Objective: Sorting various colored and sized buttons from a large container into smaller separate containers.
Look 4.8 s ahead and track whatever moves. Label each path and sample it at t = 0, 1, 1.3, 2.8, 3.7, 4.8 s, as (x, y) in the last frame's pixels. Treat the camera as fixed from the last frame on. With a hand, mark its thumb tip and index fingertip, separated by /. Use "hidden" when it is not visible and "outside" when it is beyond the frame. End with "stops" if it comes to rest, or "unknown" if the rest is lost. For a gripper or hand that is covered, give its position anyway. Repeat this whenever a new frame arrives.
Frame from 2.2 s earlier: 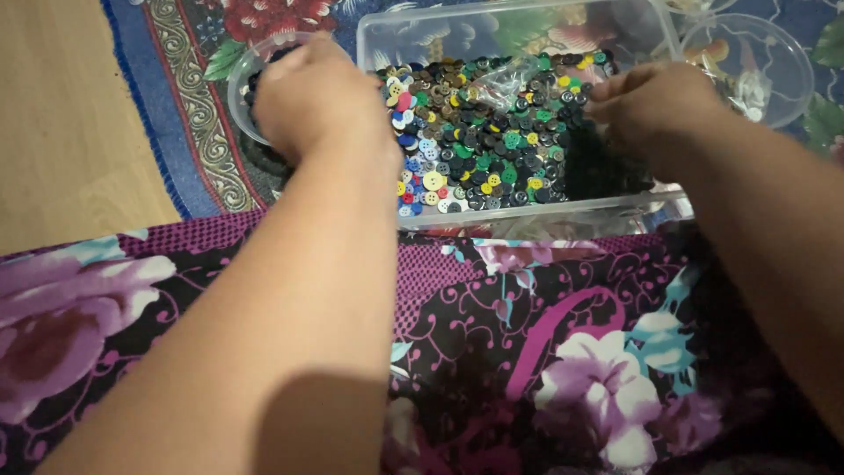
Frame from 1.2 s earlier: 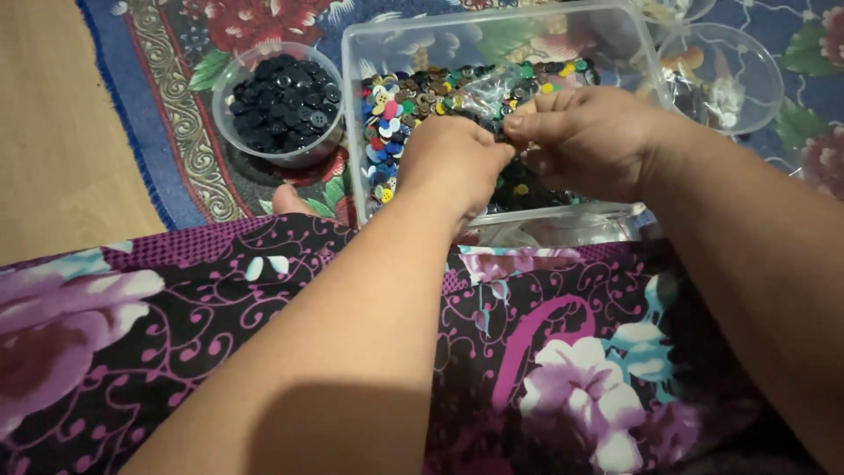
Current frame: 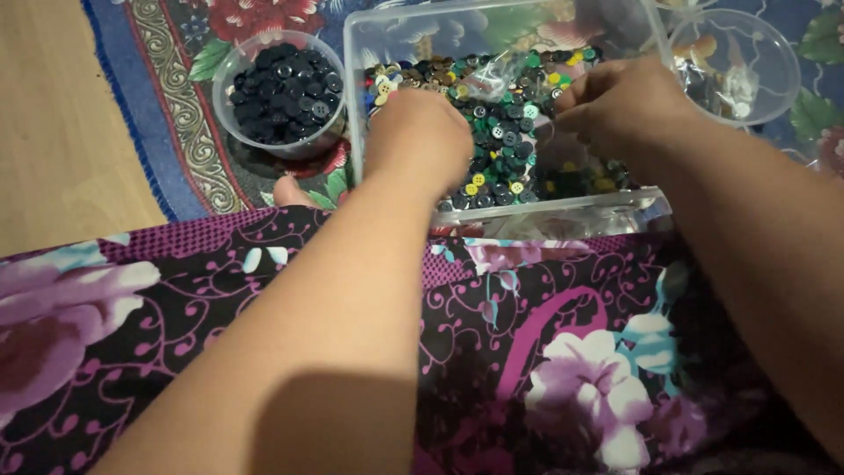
left hand: (445, 128)/(447, 143) (400, 57)/(410, 90) (366, 38)/(385, 64) (463, 95)/(472, 111) (471, 130)/(467, 131) (440, 77)/(437, 78)
right hand: (560, 127)/(568, 118) (550, 128)/(548, 119) (513, 151)/(513, 127) (535, 113)/(527, 108) (506, 120)/(508, 131) (505, 129)/(503, 126)

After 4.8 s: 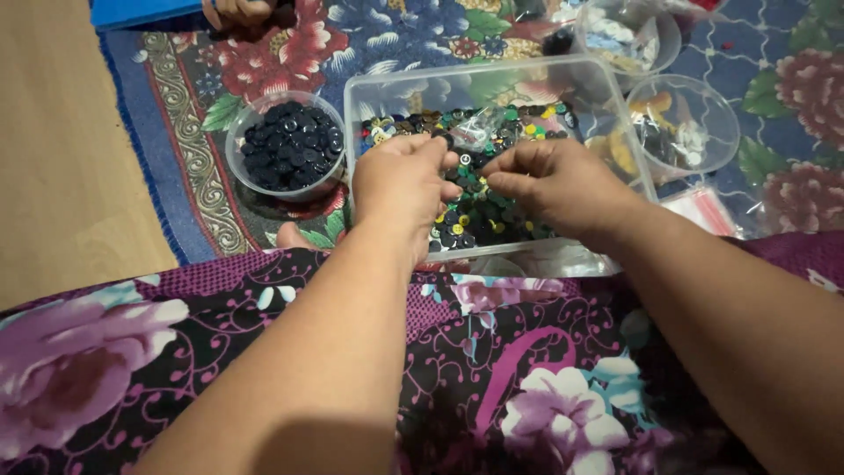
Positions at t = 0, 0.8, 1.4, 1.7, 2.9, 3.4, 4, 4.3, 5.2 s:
left hand: (433, 140)/(430, 139) (389, 152)/(400, 155) (477, 191)/(472, 194) (418, 138)/(423, 153) (365, 121)/(381, 127) (423, 141)/(430, 152) (380, 121)/(392, 128) (337, 98)/(371, 135) (347, 109)/(370, 117)
right hand: (493, 184)/(491, 181) (528, 174)/(523, 164) (486, 172)/(494, 182) (509, 163)/(505, 156) (521, 173)/(515, 161) (502, 185)/(503, 178) (506, 172)/(502, 158) (500, 180)/(494, 155) (513, 174)/(501, 157)

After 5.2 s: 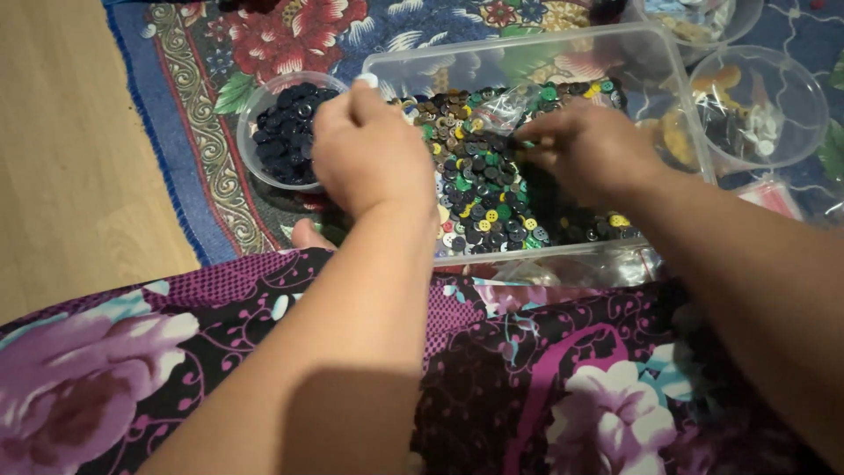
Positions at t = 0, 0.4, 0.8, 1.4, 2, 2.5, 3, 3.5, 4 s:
dark navy button: (367, 82) (326, 140) (326, 140) (326, 140) hidden hidden hidden hidden hidden
left hand: (357, 90)/(382, 98) (435, 118)/(452, 133) (493, 187)/(503, 192) (512, 166)/(510, 181) (344, 86)/(392, 103) (504, 173)/(498, 184) (484, 159)/(486, 169) (479, 168)/(482, 178) (496, 184)/(494, 183)
right hand: (537, 158)/(524, 139) (526, 165)/(527, 160) (530, 186)/(533, 179) (533, 137)/(537, 124) (540, 163)/(530, 141) (514, 158)/(515, 167) (532, 159)/(513, 145) (571, 148)/(570, 138) (512, 171)/(518, 173)

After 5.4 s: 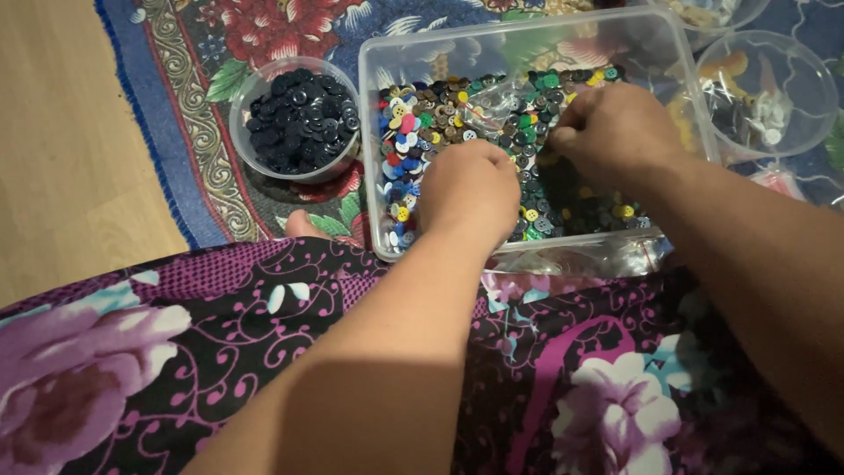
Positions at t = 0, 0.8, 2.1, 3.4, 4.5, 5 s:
left hand: (499, 171)/(509, 185) (503, 176)/(513, 191) (494, 155)/(497, 164) (477, 204)/(477, 209) (505, 170)/(500, 179) (360, 82)/(382, 96)
right hand: (568, 140)/(567, 142) (549, 136)/(552, 122) (540, 147)/(543, 148) (585, 126)/(574, 103) (550, 158)/(546, 164) (538, 178)/(542, 161)

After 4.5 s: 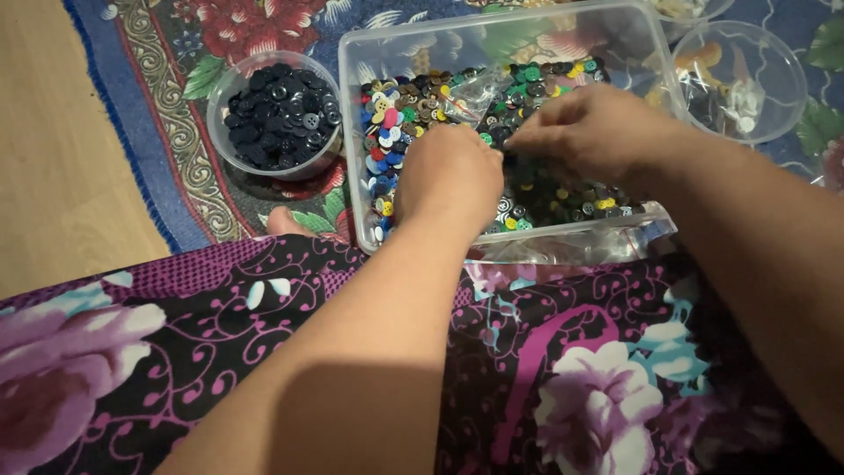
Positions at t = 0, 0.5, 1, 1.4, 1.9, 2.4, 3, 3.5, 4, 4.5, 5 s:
left hand: (487, 161)/(482, 171) (335, 74)/(360, 88) (319, 84)/(348, 79) (461, 135)/(471, 145) (329, 68)/(356, 91) (435, 166)/(446, 164) (458, 171)/(455, 179) (475, 173)/(472, 166) (483, 182)/(487, 168) (493, 175)/(497, 159) (485, 155)/(486, 151)
right hand: (530, 148)/(528, 155) (521, 170)/(524, 153) (520, 154)/(523, 147) (502, 131)/(509, 114) (491, 160)/(453, 144) (555, 144)/(541, 130) (527, 132)/(508, 114) (506, 140)/(511, 139) (493, 174)/(502, 183) (512, 153)/(518, 167) (507, 134)/(512, 152)

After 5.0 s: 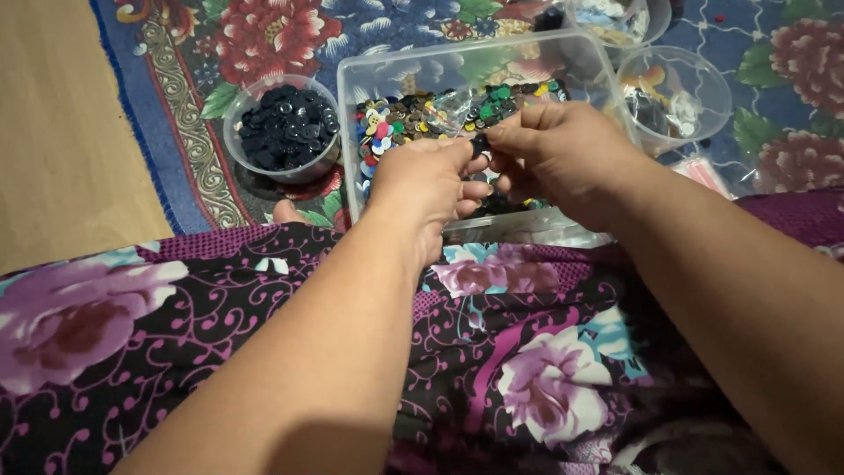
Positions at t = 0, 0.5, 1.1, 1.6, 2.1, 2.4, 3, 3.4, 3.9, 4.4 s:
left hand: (466, 148)/(469, 148) (253, 186)/(257, 148) (403, 137)/(419, 146) (376, 94)/(387, 111) (424, 152)/(436, 142) (424, 150)/(423, 158) (445, 150)/(456, 150) (392, 95)/(399, 105) (313, 110)/(315, 113) (275, 100)/(278, 80)
right hand: (484, 128)/(489, 145) (508, 164)/(508, 154) (483, 157)/(485, 155) (493, 147)/(482, 132) (483, 159)/(476, 150) (482, 155)/(479, 157) (475, 153)/(486, 161) (470, 129)/(469, 138) (482, 166)/(478, 153) (501, 143)/(489, 134)

